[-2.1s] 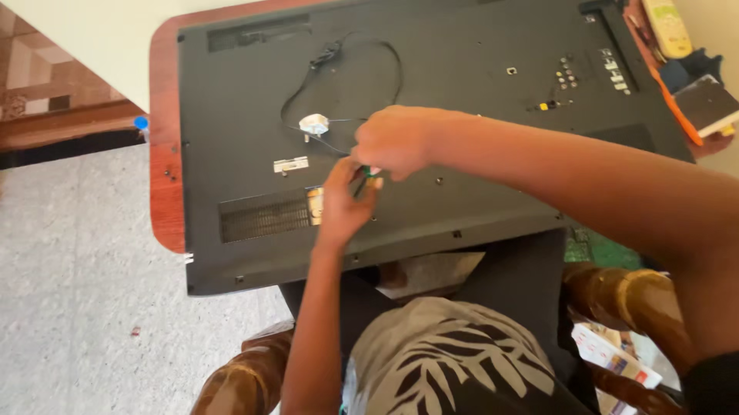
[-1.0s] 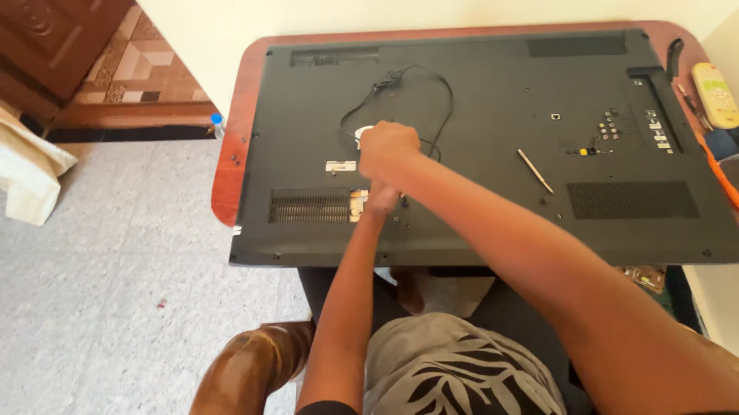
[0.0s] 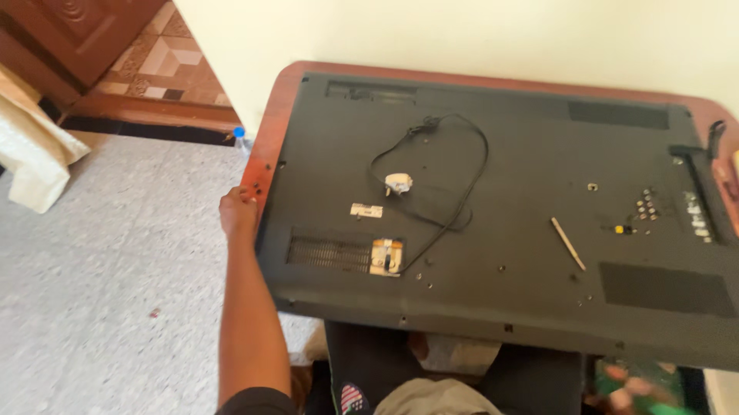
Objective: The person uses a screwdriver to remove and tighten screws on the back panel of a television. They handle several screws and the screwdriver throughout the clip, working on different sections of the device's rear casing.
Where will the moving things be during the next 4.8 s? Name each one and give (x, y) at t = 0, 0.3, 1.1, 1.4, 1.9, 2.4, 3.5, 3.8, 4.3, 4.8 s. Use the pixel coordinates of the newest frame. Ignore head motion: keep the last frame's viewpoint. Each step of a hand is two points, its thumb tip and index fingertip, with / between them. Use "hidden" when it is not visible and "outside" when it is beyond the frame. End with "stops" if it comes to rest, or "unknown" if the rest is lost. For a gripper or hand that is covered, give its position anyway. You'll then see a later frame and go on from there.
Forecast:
green and yellow screwdriver: (641, 403) (572, 402) outside outside outside outside stops
small dark screw: (359, 217) (359, 217) (360, 216) (350, 220) (397, 296) (413, 268) (465, 321) (512, 322) (478, 298) (393, 319)
left hand: (254, 189)/(245, 177) (254, 169)/(247, 162) (361, 219)/(358, 212) (346, 223)/(347, 219) (395, 299)/(395, 292) (408, 273)/(408, 263) (457, 328)/(456, 316) (504, 325)/(506, 316) (462, 305)/(468, 294) (384, 323)/(384, 314)
right hand: (614, 362)/(625, 343) (567, 372)/(580, 358) (552, 396)/(557, 394) (547, 401)/(550, 391) (522, 386)/(533, 375) (528, 387)/(538, 377) stops

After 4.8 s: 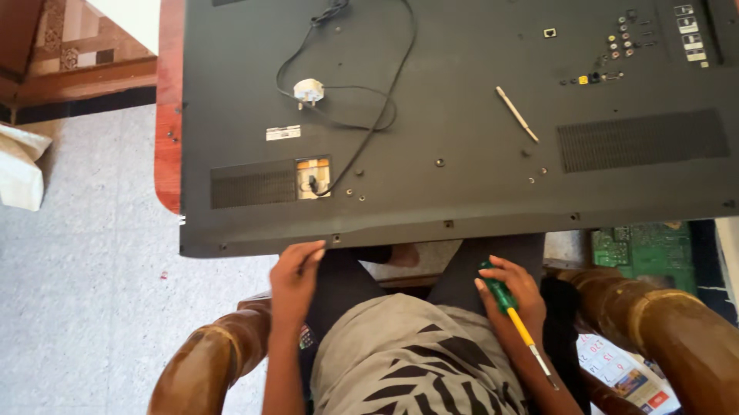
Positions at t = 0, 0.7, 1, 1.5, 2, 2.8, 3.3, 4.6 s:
green and yellow screwdriver: (516, 320) (516, 325) (515, 324) (582, 348) (724, 274) outside (738, 259) (719, 272)
small dark screw: (323, 247) (336, 236) (340, 236) (507, 217) (568, 216) (479, 216) (447, 228) (564, 218)
left hand: (319, 252)/(318, 243) (332, 244)/(335, 235) (333, 246)/(339, 237) (491, 225)/(501, 212) (563, 218)/(569, 211) (473, 218)/(475, 211) (444, 235)/(444, 224) (555, 215)/(561, 210)
right hand: (479, 284)/(487, 273) (478, 286)/(486, 274) (478, 287)/(486, 276) (539, 322)/(541, 320) (706, 318)/(733, 286) (730, 308)/outside (724, 306)/outside (706, 314)/outside

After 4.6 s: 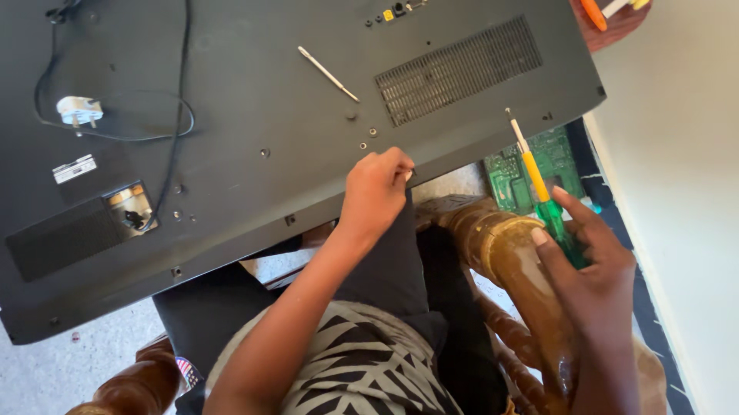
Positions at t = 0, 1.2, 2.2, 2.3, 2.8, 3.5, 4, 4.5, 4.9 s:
green and yellow screwdriver: (542, 191) (467, 187) (452, 165) (445, 163) (440, 153) (441, 141) (429, 155) (429, 147) (437, 142)
small dark screw: (411, 172) (419, 174) (415, 172) (406, 177) hidden hidden (393, 182) (402, 176) (406, 175)
left hand: (403, 171)/(405, 164) (404, 184)/(411, 170) (408, 183)/(411, 154) (426, 189)/(424, 146) (462, 180)/(453, 134) (462, 157)/(439, 113) (428, 204)/(422, 184) (422, 264)/(414, 259) (420, 262)/(416, 259)
right hand: (537, 236)/(560, 191) (483, 204)/(489, 176) (453, 161)/(490, 150) (444, 149)/(487, 143) (453, 145)/(503, 124) (423, 106)/(464, 94) (444, 150)/(428, 135) (445, 147)/(412, 119) (460, 148)/(418, 107)

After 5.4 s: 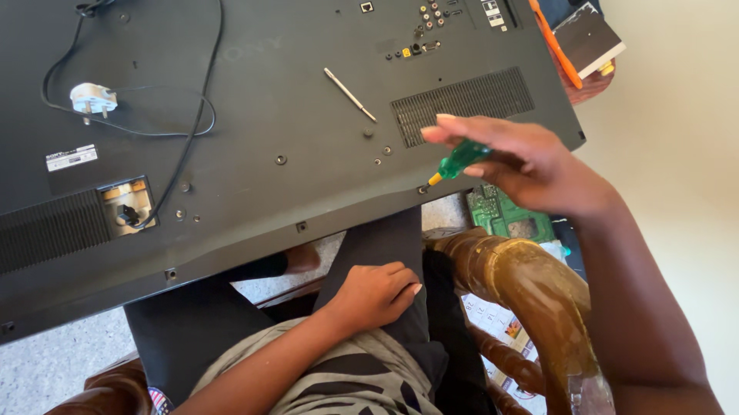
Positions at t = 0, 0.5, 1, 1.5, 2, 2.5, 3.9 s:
green and yellow screwdriver: (455, 163) (458, 163) (474, 162) (461, 169) (469, 167) (470, 160) (463, 163)
left hand: (417, 289)/(411, 287) (423, 284)/(422, 271) (515, 159)/(490, 132) (493, 166)/(483, 146) (491, 174)/(478, 150) (464, 164)/(489, 148) (467, 165)/(492, 135)
right hand: (473, 173)/(442, 121) (458, 184)/(453, 143) (455, 176)/(473, 146) (463, 184)/(446, 159) (457, 184)/(461, 163) (457, 181)/(450, 163) (449, 178)/(448, 154)

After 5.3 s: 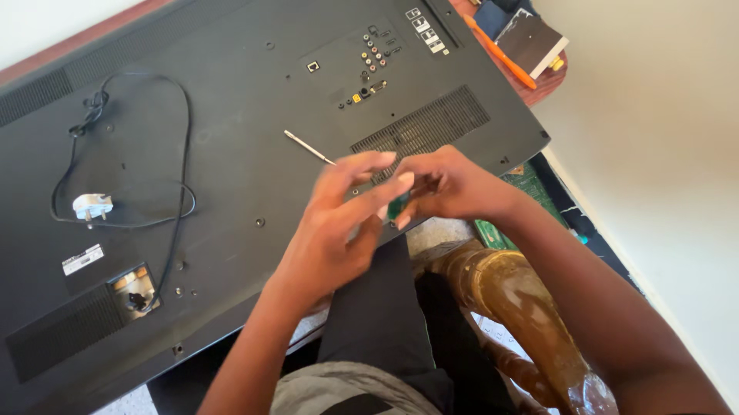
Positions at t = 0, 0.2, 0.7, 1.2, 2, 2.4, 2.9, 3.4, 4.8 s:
green and yellow screwdriver: (398, 205) (414, 194) (420, 194) (412, 193) (428, 192) (404, 200) (404, 215) (397, 193) (336, 144)
left hand: (381, 209)/(405, 178) (419, 207)/(408, 187) (420, 199)/(422, 163) (410, 206)/(416, 175) (423, 203)/(431, 169) (384, 214)/(411, 183) (378, 222)/(428, 203) (257, 262)/(255, 241) (302, 239)/(302, 224)
right hand: (404, 219)/(395, 198) (401, 221)/(399, 191) (417, 209)/(403, 185) (405, 226)/(393, 189) (412, 213)/(419, 183) (415, 210)/(400, 201) (408, 227)/(414, 199) (377, 221)/(371, 153) (321, 104)/(360, 99)

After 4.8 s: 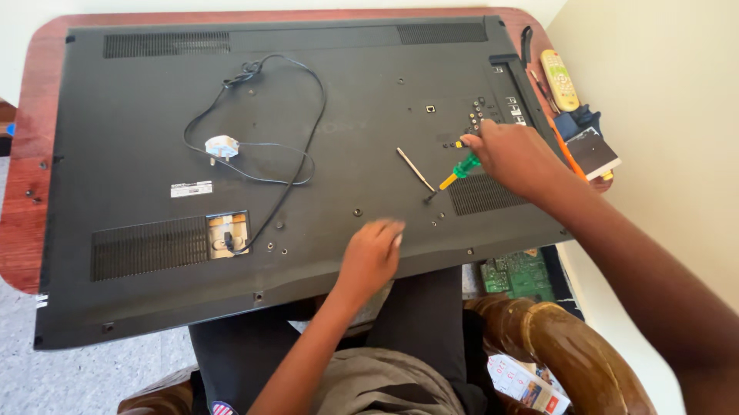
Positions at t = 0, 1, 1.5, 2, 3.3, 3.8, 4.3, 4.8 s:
left hand: (396, 239)/(400, 226) (469, 163)/(453, 151) (473, 169)/(442, 162) (462, 181)/(470, 163) (457, 179)/(461, 150) (467, 177)/(456, 163) (462, 178)/(455, 149) (461, 175)/(464, 148)
right hand: (465, 140)/(491, 147) (467, 171)/(463, 148) (460, 164)/(472, 147) (497, 175)/(465, 164) (476, 176)/(459, 154) (452, 155)/(481, 136) (464, 164)/(476, 149) (467, 161)/(480, 143)

